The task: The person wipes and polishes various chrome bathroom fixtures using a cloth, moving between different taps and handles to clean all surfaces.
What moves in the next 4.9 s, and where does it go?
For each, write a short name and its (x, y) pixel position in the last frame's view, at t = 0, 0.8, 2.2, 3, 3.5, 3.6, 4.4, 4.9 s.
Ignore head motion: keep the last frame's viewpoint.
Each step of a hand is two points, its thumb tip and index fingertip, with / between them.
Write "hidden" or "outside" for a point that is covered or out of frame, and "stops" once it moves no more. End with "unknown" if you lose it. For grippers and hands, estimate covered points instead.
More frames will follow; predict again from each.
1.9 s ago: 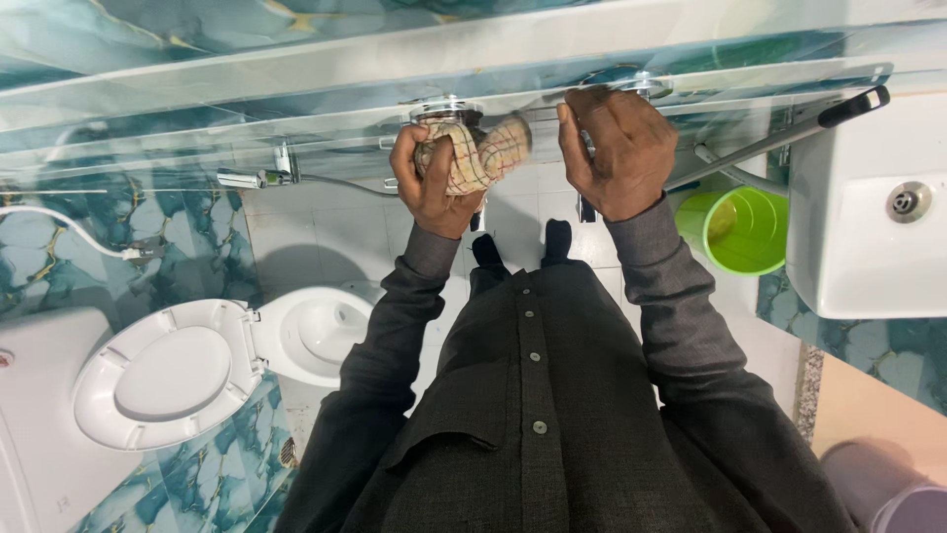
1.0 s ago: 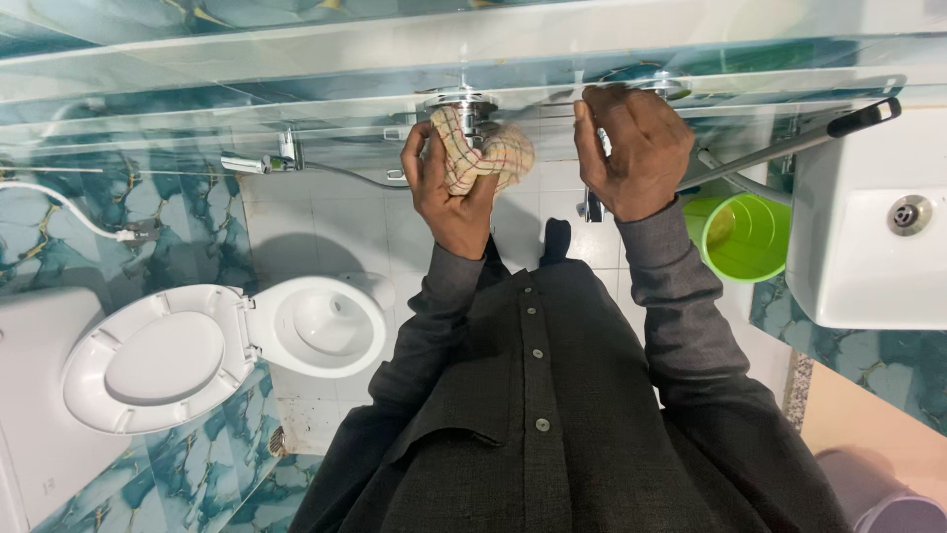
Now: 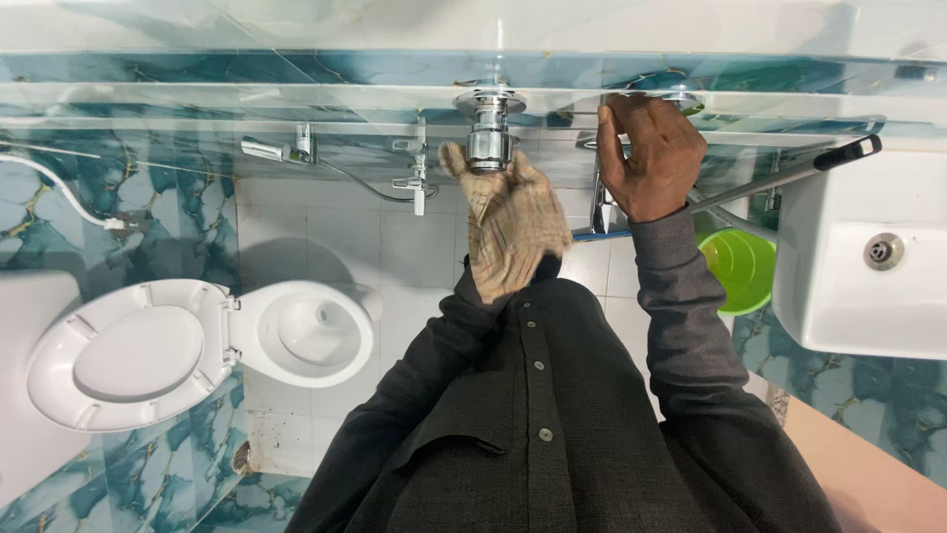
beige checkered cloth: (513, 227) (510, 162) (471, 185) (479, 194) (475, 183) (477, 184) (491, 192) (509, 195)
left hand: (480, 204)/(519, 177) (499, 167)/(465, 137) (468, 185)/(466, 151) (452, 177)/(442, 145) (479, 181)/(466, 141) (474, 175)/(460, 141) (469, 169)/(470, 136) (498, 186)/(478, 142)

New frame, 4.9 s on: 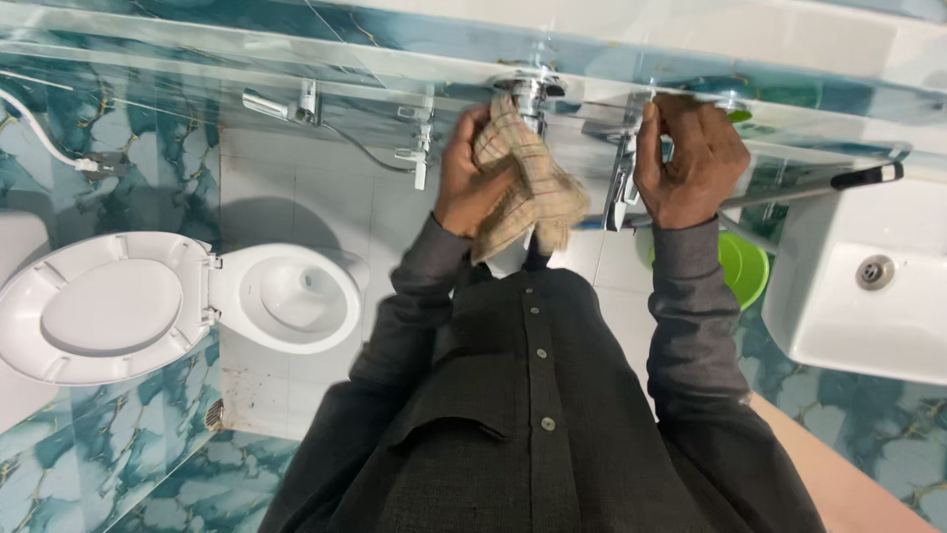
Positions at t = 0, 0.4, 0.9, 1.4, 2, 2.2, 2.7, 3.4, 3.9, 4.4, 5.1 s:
beige checkered cloth: (528, 181) (522, 178) (529, 135) (519, 171) (511, 217) (536, 156) (509, 138) (360, 228) (369, 212) (533, 173) (528, 160)
left hand: (518, 170)/(503, 121) (492, 162)/(498, 127) (533, 151)/(500, 100) (498, 157)/(498, 119) (518, 209)/(513, 163) (528, 159)/(497, 114) (512, 171)/(523, 126) (407, 217)/(401, 182) (402, 203)/(415, 170) (526, 165)/(518, 167) (499, 155)/(497, 143)
right hand: (657, 109)/(658, 104) (648, 104)/(651, 103) (650, 109)/(652, 104) (649, 104)/(654, 103) (652, 107)/(660, 107) (655, 111)/(662, 112) (651, 114)/(663, 109) (638, 110)/(651, 122) (643, 109)/(646, 103) (650, 113)/(659, 108) (666, 110)/(670, 104)

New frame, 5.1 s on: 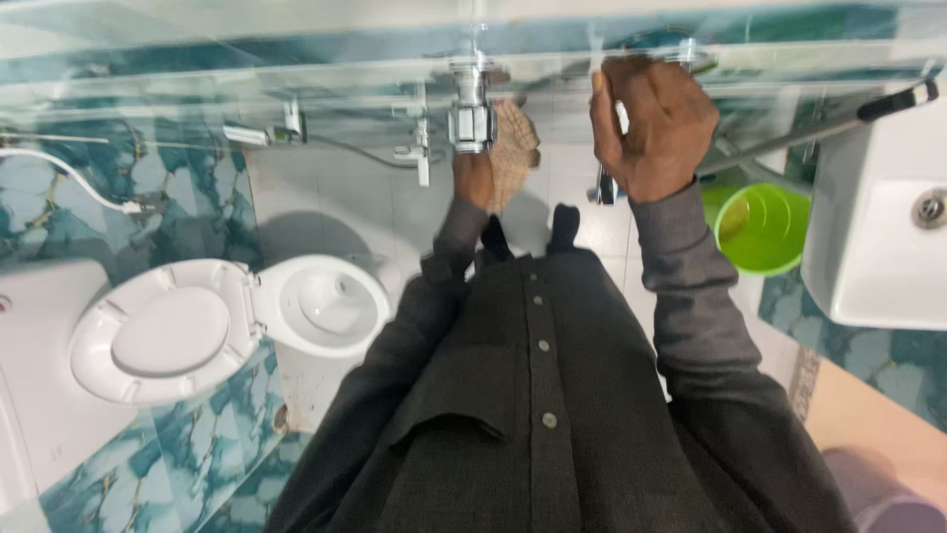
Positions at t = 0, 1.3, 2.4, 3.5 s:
beige checkered cloth: (512, 148) (522, 181) (515, 187) (507, 207)
left hand: (480, 149)/(478, 137) (513, 169)/(503, 161) (499, 179)/(487, 156) (499, 198)/(478, 165)

